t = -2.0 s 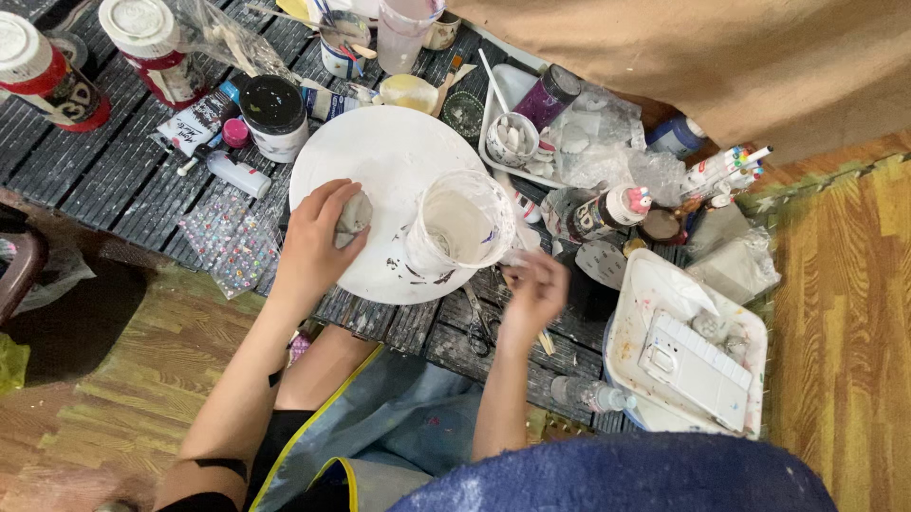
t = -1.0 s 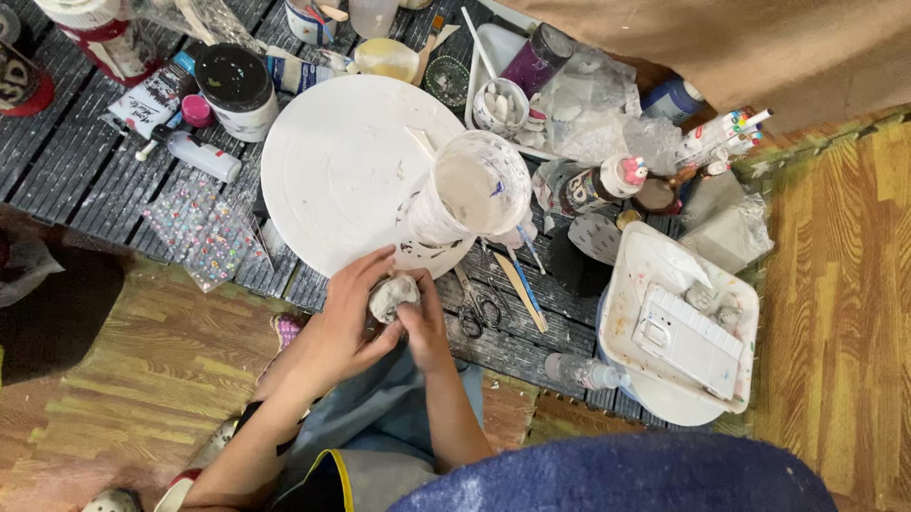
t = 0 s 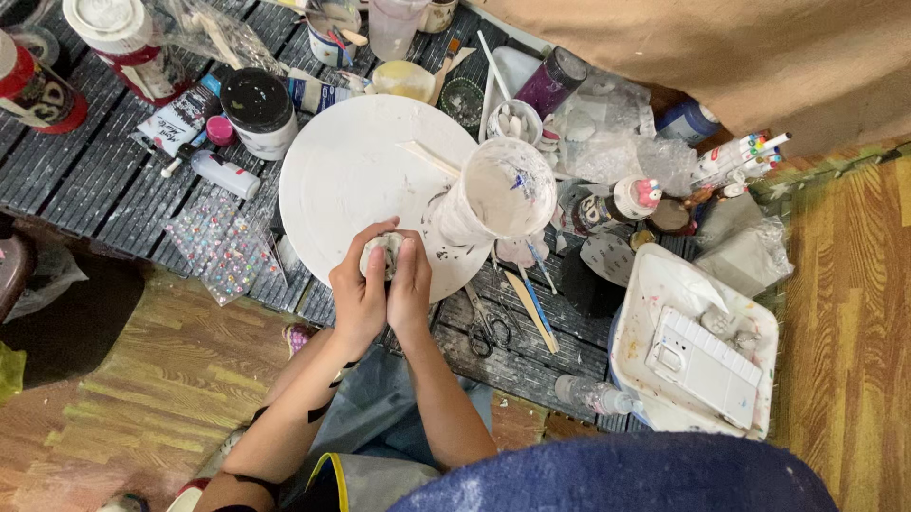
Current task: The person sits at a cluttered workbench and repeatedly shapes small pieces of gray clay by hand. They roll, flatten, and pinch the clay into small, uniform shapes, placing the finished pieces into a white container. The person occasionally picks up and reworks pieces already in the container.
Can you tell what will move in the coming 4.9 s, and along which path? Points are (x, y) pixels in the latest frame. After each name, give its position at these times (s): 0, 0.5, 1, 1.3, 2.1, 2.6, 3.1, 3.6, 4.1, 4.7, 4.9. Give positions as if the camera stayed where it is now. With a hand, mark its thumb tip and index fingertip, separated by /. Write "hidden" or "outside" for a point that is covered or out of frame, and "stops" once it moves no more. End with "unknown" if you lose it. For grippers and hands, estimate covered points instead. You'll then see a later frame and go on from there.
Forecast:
gray clay lump: (383, 255) (375, 253) (384, 251) (405, 246) (466, 211) (539, 137) (539, 144) (536, 151) (540, 126) (532, 123) (534, 121)
smaller gray clay chunk: hidden hidden hidden (341, 237) (393, 251) (434, 262) stops
left hand: (377, 245)/(389, 224) (353, 245)/(374, 226) (336, 239)/(375, 228) (309, 222)/(349, 218) (452, 204)/(453, 202) (544, 96)/(539, 115) (542, 98)/(536, 112) (551, 101)/(539, 118) (554, 105)/(541, 116) (562, 131)/(544, 113) (561, 119)/(540, 104)
right hand: (412, 242)/(385, 242) (405, 239)/(374, 237) (422, 239)/(384, 233) (431, 236)/(401, 226) (461, 226)/(465, 215) (571, 115)/(538, 120) (568, 108)/(552, 117) (562, 112)/(533, 140) (572, 105)/(548, 144) (592, 104)/(569, 128) (605, 115)/(590, 113)

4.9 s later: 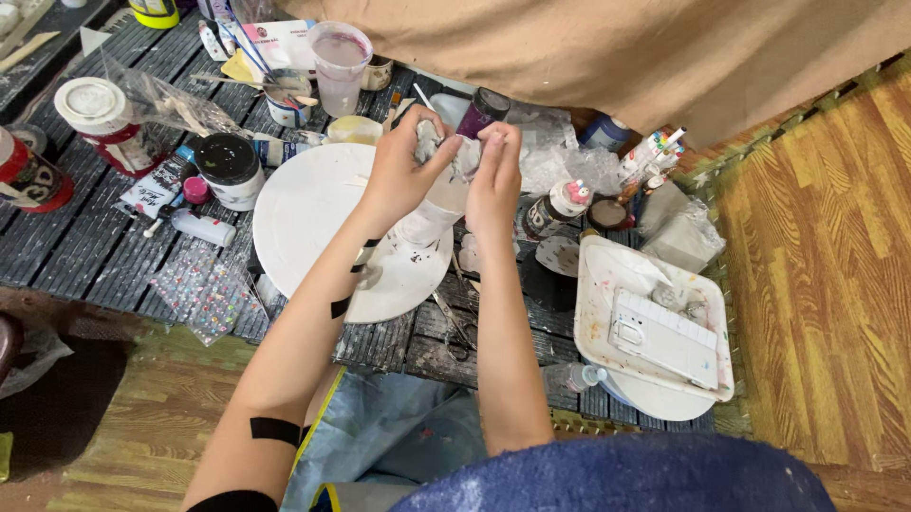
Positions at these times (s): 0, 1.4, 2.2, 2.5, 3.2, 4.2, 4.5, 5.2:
left hand: (458, 142)/(439, 132) (447, 151)/(427, 140) (454, 151)/(428, 143) (453, 167)/(431, 148) (442, 170)/(433, 144) (441, 172)/(434, 143) (446, 170)/(437, 136) (433, 140)/(440, 120)
right hand: (493, 134)/(485, 136) (445, 165)/(454, 145) (454, 158)/(472, 154) (467, 157)/(473, 133) (460, 156)/(460, 140) (454, 157)/(449, 141) (457, 155)/(450, 130) (461, 157)/(457, 130)

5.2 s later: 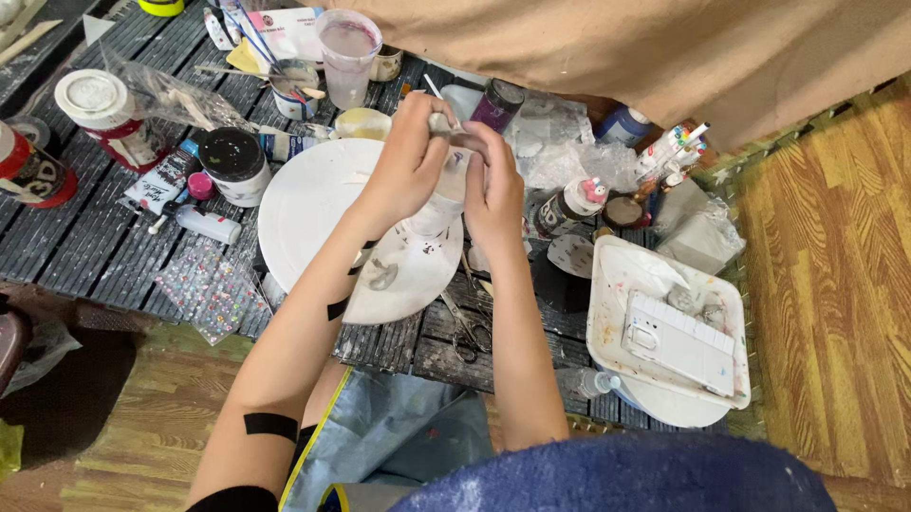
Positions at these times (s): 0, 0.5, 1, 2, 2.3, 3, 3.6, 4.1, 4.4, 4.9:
gray clay lump: (443, 125) (452, 149) (438, 148) (452, 153) (449, 167) hidden hidden hidden hidden hidden
smaller gray clay chunk: (383, 274) (383, 274) (383, 274) (383, 274) (383, 274) (383, 274) (351, 276) (318, 273) (309, 280) (320, 288)
left hand: (442, 137)/(451, 116) (450, 155)/(455, 127) (433, 154)/(442, 132) (451, 154)/(448, 141) (435, 162)/(440, 154) (425, 181)/(425, 146) (361, 295)/(347, 266) (334, 286)/(303, 266) (324, 296)/(295, 274) (335, 304)/(312, 279)
right hand: (472, 154)/(468, 126) (453, 160)/(470, 154) (444, 168)/(458, 155) (446, 164)/(462, 154) (443, 177)/(461, 170) (486, 175)/(487, 145) (400, 257)/(405, 249) (415, 248)/(415, 239) (374, 263)/(376, 258) (453, 193)/(454, 183)

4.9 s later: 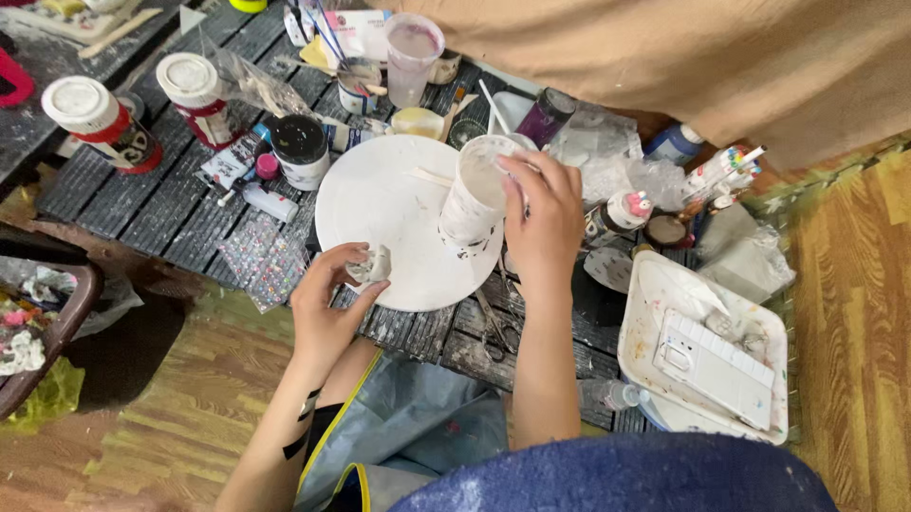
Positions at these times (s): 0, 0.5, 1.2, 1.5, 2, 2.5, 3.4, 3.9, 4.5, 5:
smaller gray clay chunk: (372, 265) (501, 187) (504, 135) (505, 136) (510, 142) (512, 140) (529, 137) (533, 155) (521, 270) (491, 264)
large white-stained plastic cup: (483, 188) (483, 188) (483, 188) (483, 188) (483, 188) (483, 188) (483, 188) (483, 188) (475, 256) (465, 249)
left hand: (381, 283)/(363, 256) (497, 205)/(498, 164) (505, 149)/(506, 117) (488, 153)/(499, 106) (492, 166)/(498, 119) (489, 153)/(506, 111) (497, 160)/(498, 120) (505, 185)/(491, 159) (469, 310)/(467, 234) (453, 288)/(432, 245)
right hand: (504, 183)/(507, 173) (521, 163)/(504, 164) (525, 122)/(516, 124) (518, 134)/(514, 119) (495, 154)/(504, 115) (505, 160)/(507, 123) (527, 148)/(536, 122) (521, 162)/(532, 137) (513, 280)/(527, 260) (485, 278)/(503, 246)

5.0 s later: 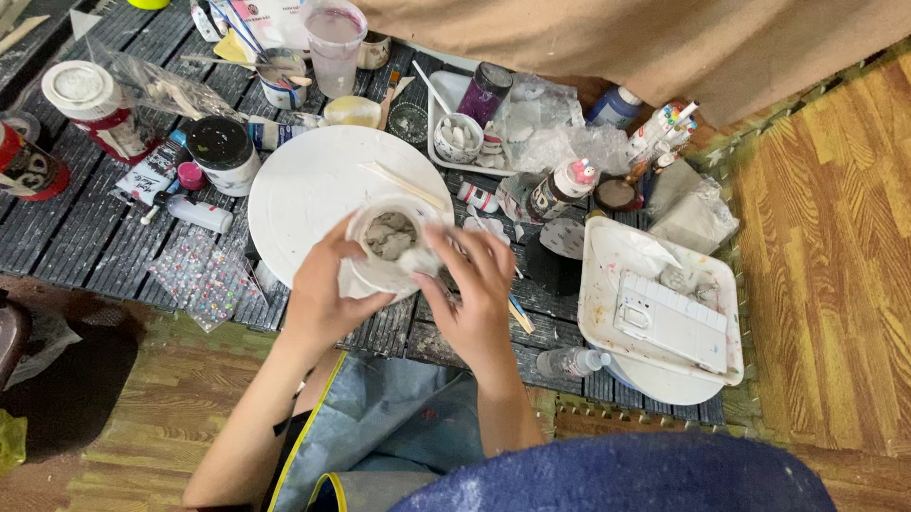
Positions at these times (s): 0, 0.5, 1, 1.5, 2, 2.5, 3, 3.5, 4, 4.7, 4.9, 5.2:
gray clay lump: (387, 235) (347, 208) (346, 203) hidden hidden hidden hidden hidden hidden hidden hidden hidden
large white-stained plastic cup: (391, 249) (347, 176) (332, 174) stops
small white tub of clay bits: (457, 138) (460, 134) (473, 121) (410, 226) (406, 232) (382, 243) stops
flat pale clay piece: hidden hidden hidden hidden hidden (417, 222) (419, 175) (351, 142) (335, 137) (350, 144) (348, 146) (342, 149)
left hand: (394, 290)/(363, 248) (354, 235)/(296, 178) (346, 276)/(299, 220) (349, 285)/(361, 268) (396, 244)/(403, 235) (400, 227)/(401, 210) (361, 178)/(354, 154) (338, 148)/(329, 130) (327, 147)/(313, 131) (341, 165)/(324, 140) (340, 165)/(325, 148) (335, 158)/(317, 154)
right hand: (423, 276)/(435, 240) (457, 163)/(469, 142) (463, 151)/(477, 144) (429, 267)/(438, 252) (433, 275)/(439, 254) (421, 234)/(417, 211) (415, 183)/(413, 165) (350, 157)/(348, 123) (339, 158)/(334, 117) (357, 149)/(351, 134) (353, 152)/(347, 135) (349, 152)/(343, 130)

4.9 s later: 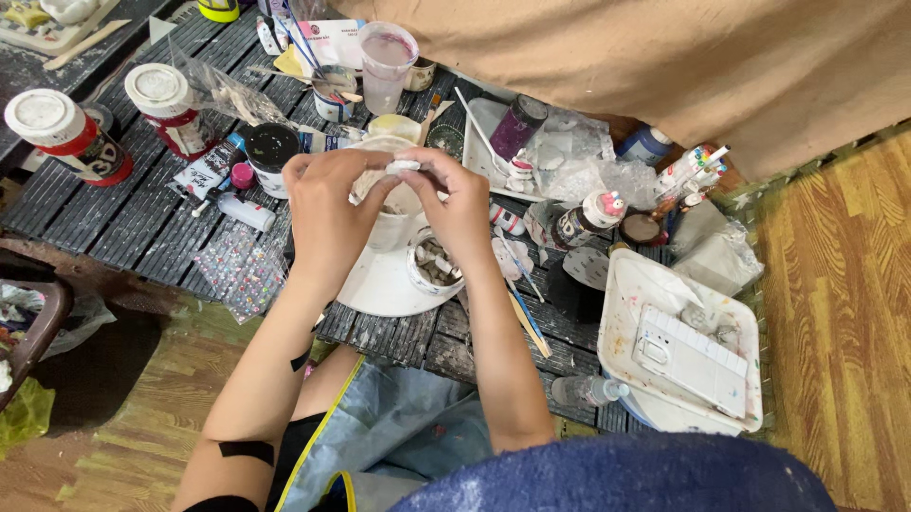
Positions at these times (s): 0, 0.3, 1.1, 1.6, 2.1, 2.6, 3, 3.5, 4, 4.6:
large white-stained plastic cup: (390, 201) (390, 201) (390, 201) (390, 201) (392, 201) (403, 242) (371, 188) (371, 191) (368, 189) (373, 184)
small pale clay bit: hidden hidden hidden (447, 256) (465, 203) hidden hidden hidden hidden hidden
left hand: (394, 183)/(383, 167) (390, 176)/(374, 171) (388, 202)/(377, 164) (390, 290)/(389, 276) (397, 256)/(360, 202) (389, 268)/(369, 214) (386, 246)/(334, 206) (386, 252)/(332, 205) (383, 253)/(330, 207) (409, 259)/(408, 243)
right hand: (406, 172)/(402, 156) (402, 171)/(400, 152) (453, 167)/(449, 145) (436, 263)/(440, 248) (466, 205)/(465, 197) (406, 238)/(394, 217) (430, 261)/(431, 242) (437, 252)/(436, 241) (428, 276)/(427, 258) (443, 244)/(442, 225)

